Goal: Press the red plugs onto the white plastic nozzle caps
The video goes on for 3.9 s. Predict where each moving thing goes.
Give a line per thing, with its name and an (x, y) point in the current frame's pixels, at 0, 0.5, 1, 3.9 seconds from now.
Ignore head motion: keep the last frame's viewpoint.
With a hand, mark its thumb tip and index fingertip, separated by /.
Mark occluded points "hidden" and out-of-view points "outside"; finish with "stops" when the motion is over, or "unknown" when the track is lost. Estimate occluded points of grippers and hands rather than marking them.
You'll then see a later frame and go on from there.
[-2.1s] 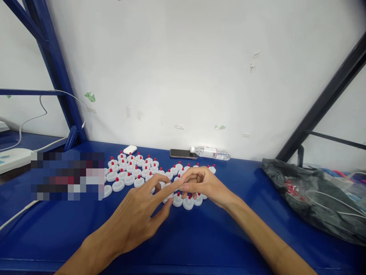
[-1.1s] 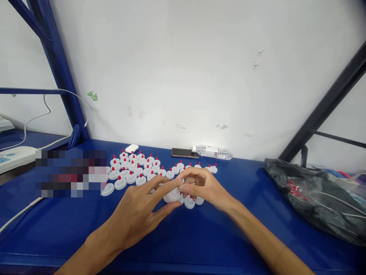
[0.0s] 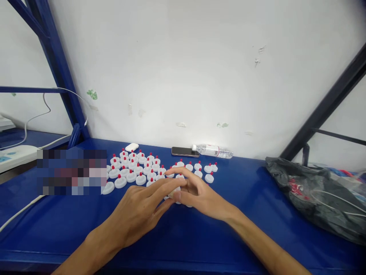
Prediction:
white nozzle cap with red plug: (174, 191) (178, 182) (182, 174) hidden
left hand: (173, 196)/(183, 182) (167, 196)/(186, 186) (166, 192)/(181, 176) (114, 186)/(125, 170)
right hand: (172, 196)/(166, 176) (172, 196)/(164, 179) (179, 179)/(176, 170) (192, 161)/(182, 160)

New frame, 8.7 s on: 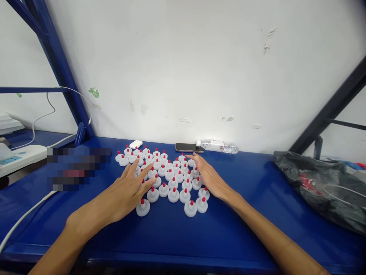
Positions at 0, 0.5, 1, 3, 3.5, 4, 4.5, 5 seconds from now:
white nozzle cap: hidden hidden hidden (170, 201) (183, 199) (197, 197) (204, 159) hidden
white nozzle cap: hidden hidden hidden (205, 176) (205, 176) (205, 176) (205, 176) (211, 160)
small red plug: hidden hidden hidden (184, 195) (209, 176) (223, 165) (219, 165) hidden
right hand: (197, 158)/(185, 155) (197, 158)/(187, 155) (196, 160)/(185, 157) (172, 195)/(184, 209) unknown

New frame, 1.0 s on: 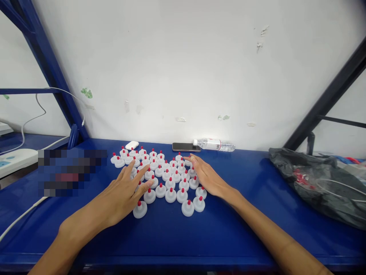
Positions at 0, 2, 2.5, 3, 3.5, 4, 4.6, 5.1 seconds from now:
white nozzle cap: hidden (167, 202) (181, 199) (194, 196) (200, 158) hidden hidden (204, 161)
white nozzle cap: hidden (203, 175) (203, 175) (203, 175) (203, 175) (208, 159) (199, 156) (191, 149)
small red plug: hidden (181, 195) (207, 175) (221, 163) (216, 166) stops
small red plug: hidden (204, 169) (204, 169) (204, 169) (204, 169) (204, 163) (204, 153) (218, 159)
right hand: (192, 160)/(182, 157) (169, 196)/(181, 210) unknown

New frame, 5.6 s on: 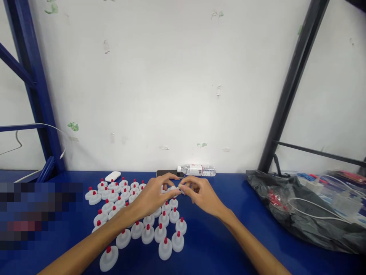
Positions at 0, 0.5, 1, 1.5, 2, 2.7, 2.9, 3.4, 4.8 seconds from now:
white nozzle cap: (174, 189) (186, 202) stops
white nozzle cap: hidden hidden (171, 191) (169, 189) (170, 191) (175, 190) (175, 193) (164, 184) (195, 186)
left hand: (182, 190)/(180, 180) (178, 200)/(177, 196) (179, 186)/(180, 180) (178, 190)/(177, 184) (171, 189)/(177, 186) (181, 196)/(181, 186) (180, 199)/(181, 189) (173, 186)/(169, 194) (181, 228)/(175, 220)
right hand: (181, 185)/(179, 188) (184, 193)/(184, 198) (176, 192)/(175, 189) (175, 194)/(171, 192) (171, 210)/(174, 202) (181, 185)/(181, 189) (180, 189)/(185, 203) (208, 166)/(205, 177) (197, 181)/(196, 184)

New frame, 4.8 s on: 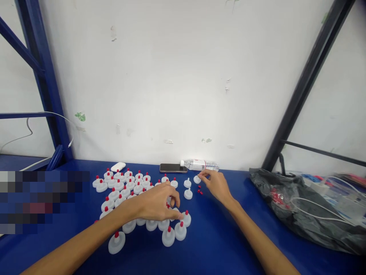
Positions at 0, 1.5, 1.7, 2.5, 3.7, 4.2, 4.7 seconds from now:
white nozzle cap: (174, 212) (180, 190) (181, 191) (179, 186) (183, 188) (197, 201) hidden
white nozzle cap: (186, 219) (186, 219) (186, 219) (186, 219) (186, 219) (185, 218) (181, 203)
left hand: (184, 218)/(178, 211) (186, 198)/(185, 198) (186, 196)/(179, 205) (185, 194)/(180, 198) (185, 195)/(186, 177) (188, 214)/(192, 214) (186, 196)/(187, 198)
right hand: (200, 175)/(199, 178) (182, 184)/(191, 201) (183, 185)/(196, 200) (183, 184)/(191, 199) (187, 185)/(187, 187) (196, 193)/(197, 197) (185, 204)/(182, 200)

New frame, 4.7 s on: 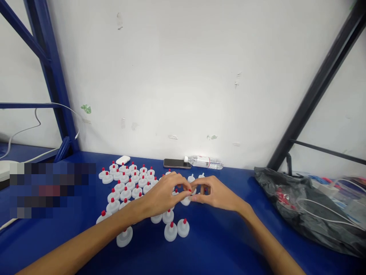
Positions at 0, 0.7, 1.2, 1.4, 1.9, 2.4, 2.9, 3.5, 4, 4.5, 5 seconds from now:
white nozzle cap: (186, 199) (187, 191) (185, 185) (183, 186) (184, 186) (184, 188) (180, 183) (184, 187) (194, 198) stops
white nozzle cap with red plug: (183, 228) (183, 228) (183, 228) (183, 228) (183, 228) (183, 228) (183, 228) (183, 228) (183, 228) (188, 217) (189, 185)
small red plug: hidden (191, 186) (189, 180) (188, 181) (199, 174) (209, 168) (219, 162) (204, 182) hidden hidden hidden
left hand: (192, 192)/(192, 193) (190, 187)/(192, 186) (193, 203)/(192, 181) (189, 192)/(192, 182) (186, 193)/(191, 172) (190, 195)/(190, 187) (187, 187)/(184, 191) (189, 192)/(189, 184) (187, 188)/(186, 189) (192, 213)/(190, 215) (195, 197)/(193, 175)
right hand: (190, 200)/(187, 195) (183, 197)/(186, 193) (183, 191)/(185, 194) (186, 184)/(189, 199) (188, 183)/(196, 198) (189, 185)/(196, 197) (220, 161)/(215, 167) (202, 176)/(200, 176) (192, 194)/(194, 196) (191, 188)/(193, 195) (188, 192)/(186, 182)

